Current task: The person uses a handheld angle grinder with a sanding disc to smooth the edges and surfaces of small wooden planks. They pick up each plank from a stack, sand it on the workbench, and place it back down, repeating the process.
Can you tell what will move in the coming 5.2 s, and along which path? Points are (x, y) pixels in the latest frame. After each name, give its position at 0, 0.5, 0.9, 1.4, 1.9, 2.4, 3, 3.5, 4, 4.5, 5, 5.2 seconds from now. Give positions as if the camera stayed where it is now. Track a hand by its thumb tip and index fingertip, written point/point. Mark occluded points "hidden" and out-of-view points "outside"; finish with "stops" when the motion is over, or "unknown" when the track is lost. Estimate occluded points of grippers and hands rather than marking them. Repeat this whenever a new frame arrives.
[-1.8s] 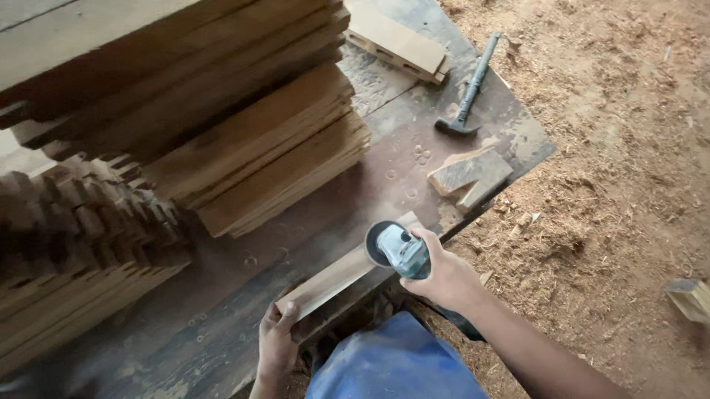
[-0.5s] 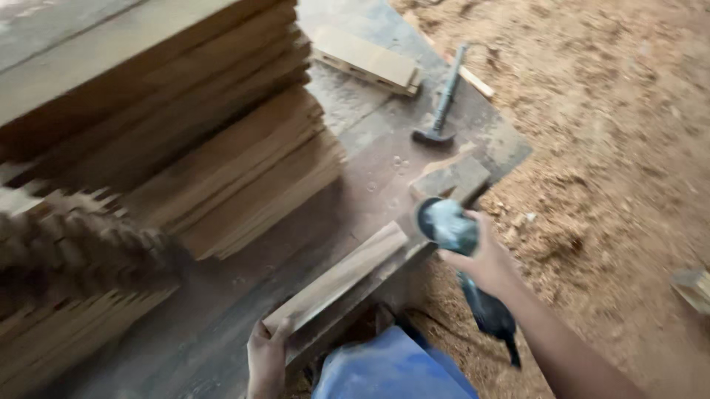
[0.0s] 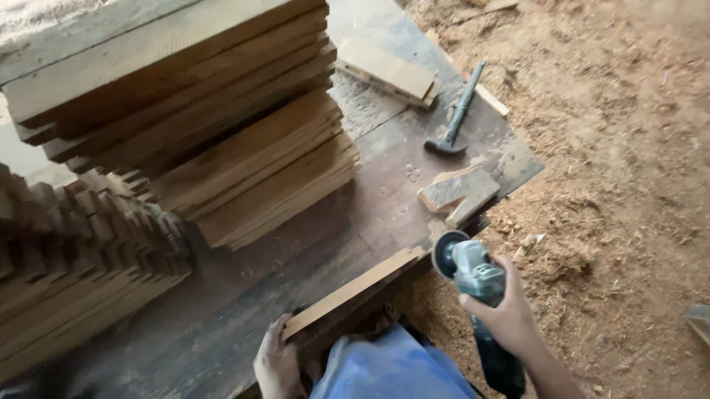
teal angle grinder: (487, 295) (484, 299) (479, 305) (467, 301) (436, 282) (437, 286) (405, 269) (337, 313) (311, 327) (330, 311) (369, 289) (389, 272)
small wooden plank: (351, 293) (333, 292) (323, 293) (352, 270) (340, 248) (346, 268) (335, 279) (345, 262) (341, 264) (344, 263) (339, 270) (340, 271)
left hand: (293, 339)/(286, 315) (275, 335)/(278, 334) (269, 335)/(271, 346) (285, 305)/(296, 318) (294, 306)/(264, 291) (295, 325)/(293, 305) (287, 323)/(281, 304) (288, 320)/(282, 306) (286, 320)/(282, 299) stops
right hand: (465, 301)/(498, 259) (462, 301)/(496, 259) (460, 310)/(491, 268) (444, 311)/(476, 266) (417, 298)/(442, 244) (418, 301)/(445, 247) (387, 282)/(400, 227) (323, 330)/(328, 266) (302, 349)/(301, 286) (316, 329)/(329, 268) (354, 305)/(368, 249) (372, 286)/(389, 235)

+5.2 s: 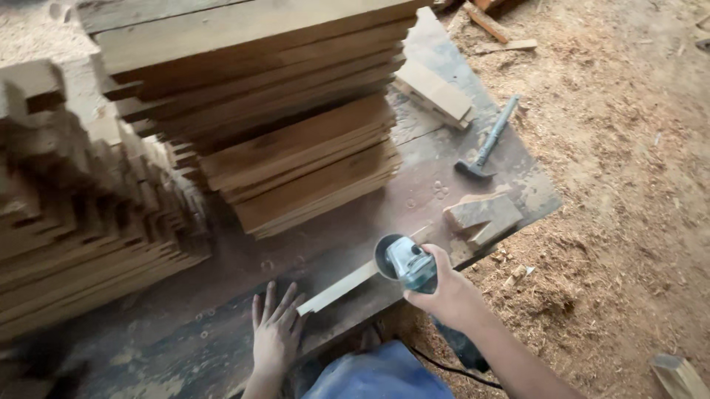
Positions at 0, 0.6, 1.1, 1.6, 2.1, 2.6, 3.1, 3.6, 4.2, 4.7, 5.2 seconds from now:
teal angle grinder: (424, 283) (451, 284) (445, 274) (394, 304) (490, 272) (426, 306) (412, 305) (494, 257) (404, 333) (478, 284) (523, 279)
small wooden plank: (362, 274) (362, 276) (357, 276) (363, 271) (363, 274) (357, 269) (344, 274) (350, 274) (374, 276) (365, 275) (305, 290)
left hand: (299, 314)/(302, 294) (303, 316)/(301, 295) (300, 315)/(298, 294) (302, 314)/(301, 293) (305, 314)/(303, 294) (311, 311)/(312, 302) (299, 318)/(297, 315) (291, 314)/(291, 303) (307, 314)/(308, 286) (301, 316)/(302, 299) (248, 324)/(242, 308)
right hand: (406, 295)/(427, 246) (432, 293)/(458, 246) (421, 275)/(451, 231) (381, 318)/(395, 263) (469, 270)/(499, 237) (410, 330)/(422, 259) (401, 331)/(397, 264) (472, 258)/(494, 215) (405, 365)/(381, 278) (463, 295)/(465, 243) (503, 282)/(521, 240)

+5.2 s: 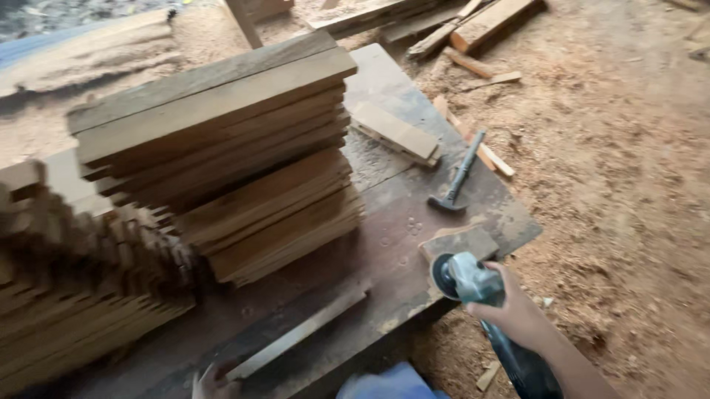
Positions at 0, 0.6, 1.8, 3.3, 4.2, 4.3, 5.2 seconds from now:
teal angle grinder: (490, 304) (442, 320) (413, 332) stops
small wooden plank: (300, 331) (303, 343) (304, 357) (304, 356) (310, 363) stops
left hand: (244, 368)/(240, 353) (352, 334)/(348, 312) (346, 337)/(347, 323) (347, 339)/(347, 325) (349, 337)/(343, 309) stops
right hand: (467, 308)/(486, 263) (425, 340)/(448, 285) (399, 347)/(416, 290) stops

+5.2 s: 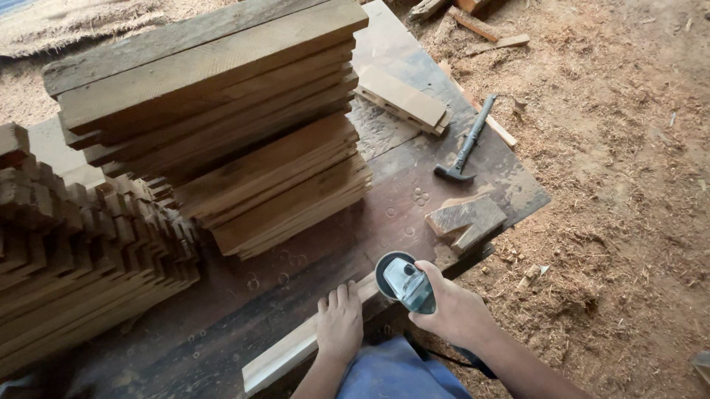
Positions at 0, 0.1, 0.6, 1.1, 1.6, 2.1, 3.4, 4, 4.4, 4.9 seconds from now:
teal angle grinder: (423, 301) (423, 301) (435, 298) (425, 303) (461, 296) (437, 309) (425, 296) (472, 327) (477, 323) (423, 308)
small wooden plank: (315, 335) (315, 334) (316, 334) (314, 335) (314, 319) (317, 322) (318, 323) (320, 321) (326, 334) (319, 323)
left hand: (354, 309)/(349, 281) (354, 309)/(349, 280) (354, 307)/(350, 280) (354, 308)/(350, 282) (352, 307)/(342, 275) (352, 316)/(343, 281) (353, 317)/(344, 281) (353, 315)/(343, 280) (356, 316)/(353, 297) (343, 317)/(332, 307)
right hand: (413, 316)/(421, 261) (415, 317)/(421, 260) (424, 313)/(433, 259) (414, 317)/(424, 263) (449, 306)/(456, 265) (438, 290)/(416, 302) (419, 276)/(404, 293) (480, 314)/(452, 320) (476, 321)/(457, 304) (406, 325)/(424, 269)

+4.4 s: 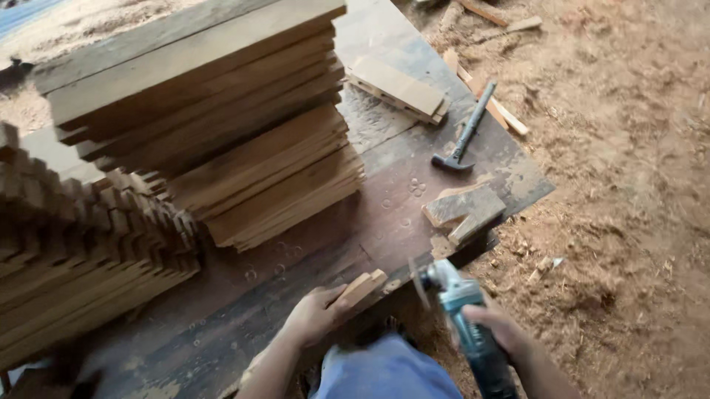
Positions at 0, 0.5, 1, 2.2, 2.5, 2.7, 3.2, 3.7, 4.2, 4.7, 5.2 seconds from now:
teal angle grinder: (468, 314) (409, 298) (403, 289) (431, 307) (430, 307) (430, 306) (436, 302) (488, 304) (477, 303) (482, 306) (470, 307)
small wooden plank: (316, 324) (309, 314) (303, 312) (307, 323) (309, 325) (310, 326) (313, 323) (338, 336) (344, 363) (273, 331) (280, 316)
left hand: (346, 306)/(344, 288) (333, 308)/(323, 298) (319, 311)/(310, 301) (318, 319)/(315, 293) (318, 322)/(318, 294) (319, 323)/(318, 295) (322, 328)/(318, 294) (316, 350)/(312, 316) (326, 375)/(322, 334) (308, 337)/(269, 318) (324, 323)/(315, 305)
right hand: (466, 311)/(449, 294) (391, 315)/(412, 259) (389, 305)/(404, 251) (433, 291)/(414, 300) (430, 291)/(413, 299) (430, 290)/(414, 302) (434, 281)/(415, 296) (495, 292)/(464, 298) (487, 292)/(457, 301) (490, 296)/(460, 302) (475, 292)/(449, 296)

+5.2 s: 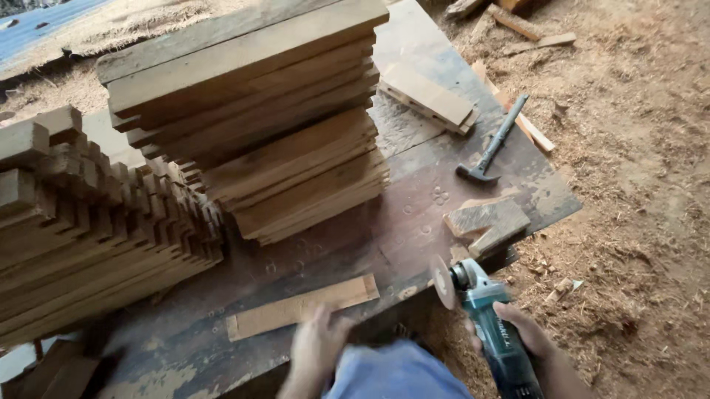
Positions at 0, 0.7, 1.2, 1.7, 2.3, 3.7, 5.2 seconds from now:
teal angle grinder: (491, 318) (430, 308) (426, 309) (462, 335) (436, 309) (419, 304) (437, 304)
small wooden plank: (303, 307) (315, 311) (316, 310) (321, 309) (315, 313) (315, 313) (315, 305)
left hand: (344, 318)/(336, 301) (342, 314)/(336, 281) (344, 312)/(337, 280) (347, 317)/(343, 279) (333, 306)/(341, 277) (333, 309)/(342, 277) (340, 306)/(335, 284)
right hand: (498, 304)/(470, 306) (431, 288)/(414, 302) (426, 290)/(410, 301) (467, 323)/(446, 323) (416, 321)/(445, 269) (405, 320)/(422, 267) (419, 317)/(449, 265)

